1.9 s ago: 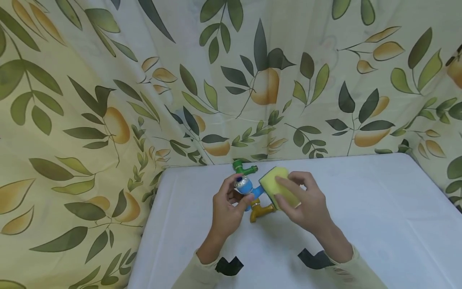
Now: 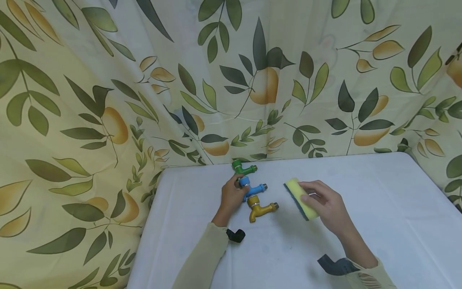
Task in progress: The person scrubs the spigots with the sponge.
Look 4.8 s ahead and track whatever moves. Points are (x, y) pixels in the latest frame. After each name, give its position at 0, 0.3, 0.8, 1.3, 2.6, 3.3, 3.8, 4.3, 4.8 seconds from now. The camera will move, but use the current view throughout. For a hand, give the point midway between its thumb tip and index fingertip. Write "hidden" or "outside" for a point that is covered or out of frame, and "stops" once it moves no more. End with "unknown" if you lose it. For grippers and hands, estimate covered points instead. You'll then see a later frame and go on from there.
yellow sponge with green scouring side: (300, 199) (300, 200) (301, 200) (303, 201) (287, 190) (276, 195) (279, 188) (273, 194) (277, 203)
green spigot: (243, 169) (243, 169) (243, 169) (243, 169) (255, 195) (260, 199) (266, 200) (265, 208) (259, 192)
left hand: (255, 181) (254, 181) (249, 176) (245, 169) (258, 194) (271, 198) stops
right hand: (307, 189) (307, 189) (307, 190) (308, 191) (294, 185) (280, 195) (283, 192) (282, 193) (284, 199)

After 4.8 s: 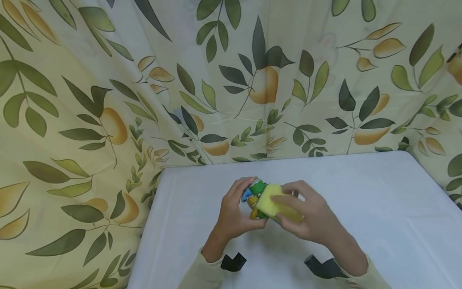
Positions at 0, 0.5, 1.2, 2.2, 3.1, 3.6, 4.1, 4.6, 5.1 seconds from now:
yellow sponge with green scouring side: (277, 204) (288, 188) (278, 200) (275, 210) (276, 196) (273, 206) (277, 194) (270, 197) (277, 194)
green spigot: (259, 193) (263, 200) (261, 202) (258, 198) (260, 208) (253, 200) (257, 202) (253, 203) (257, 204)
left hand: (271, 198) (270, 199) (275, 201) (278, 203) (279, 203) (273, 197) (272, 195) (269, 192) (259, 194)

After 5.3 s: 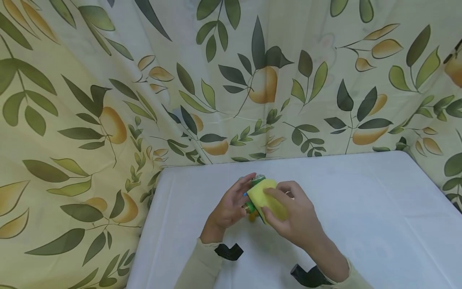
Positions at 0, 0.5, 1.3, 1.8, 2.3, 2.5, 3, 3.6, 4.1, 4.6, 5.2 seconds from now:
yellow sponge with green scouring side: (266, 201) (262, 205) (262, 201) (263, 203) (286, 186) (273, 194) (264, 199) (259, 202) (267, 193) (268, 192) (272, 193)
green spigot: (250, 205) (256, 181) (264, 179) (261, 180) (254, 187) (251, 184) (257, 177) (258, 177) (248, 182) (249, 183) (255, 194)
left hand: (260, 191) (258, 188) (262, 192) (262, 190) (252, 181) (252, 180) (256, 182) (253, 181) (249, 183) (250, 183) (263, 192)
right hand: (276, 196) (270, 203) (273, 199) (274, 199) (288, 188) (285, 189) (272, 195) (270, 196) (271, 196) (276, 193) (282, 189)

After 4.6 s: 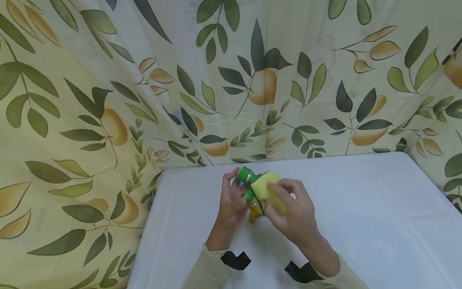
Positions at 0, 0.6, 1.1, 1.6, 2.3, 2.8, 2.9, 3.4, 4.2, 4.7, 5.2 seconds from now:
yellow sponge with green scouring side: (268, 193) (272, 194) (280, 188) (284, 192) (282, 186) (278, 192) (279, 191) (278, 191) (281, 185) (284, 183) hidden
green spigot: (249, 184) (254, 194) (262, 204) (260, 203) (263, 204) (262, 206) (265, 206) (255, 195) (259, 194) (254, 188) (253, 194)
left hand: (250, 184) (262, 192) (274, 207) (276, 206) (278, 206) (279, 203) (277, 200) (269, 190) (271, 191) (263, 185) (267, 188)
right hand: (275, 193) (281, 189) (288, 188) (289, 190) (287, 189) (284, 189) (284, 188) (286, 189) (289, 186) (288, 184) unknown

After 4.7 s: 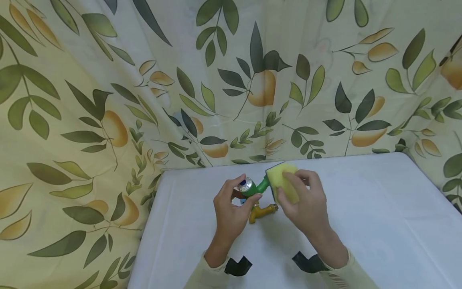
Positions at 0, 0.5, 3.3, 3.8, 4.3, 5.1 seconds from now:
yellow sponge with green scouring side: (284, 184) hidden hidden hidden hidden (301, 179)
green spigot: (253, 189) (253, 195) (251, 191) (250, 192) (247, 191) (241, 168)
left hand: (262, 186) (267, 189) (257, 183) (256, 183) (253, 179) (245, 161)

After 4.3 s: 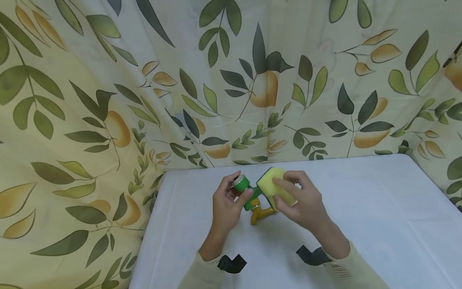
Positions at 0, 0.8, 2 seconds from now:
yellow sponge with green scouring side: hidden (303, 180) (284, 180)
green spigot: (248, 192) (243, 169) (242, 175)
left hand: (255, 179) (247, 162) (232, 171)

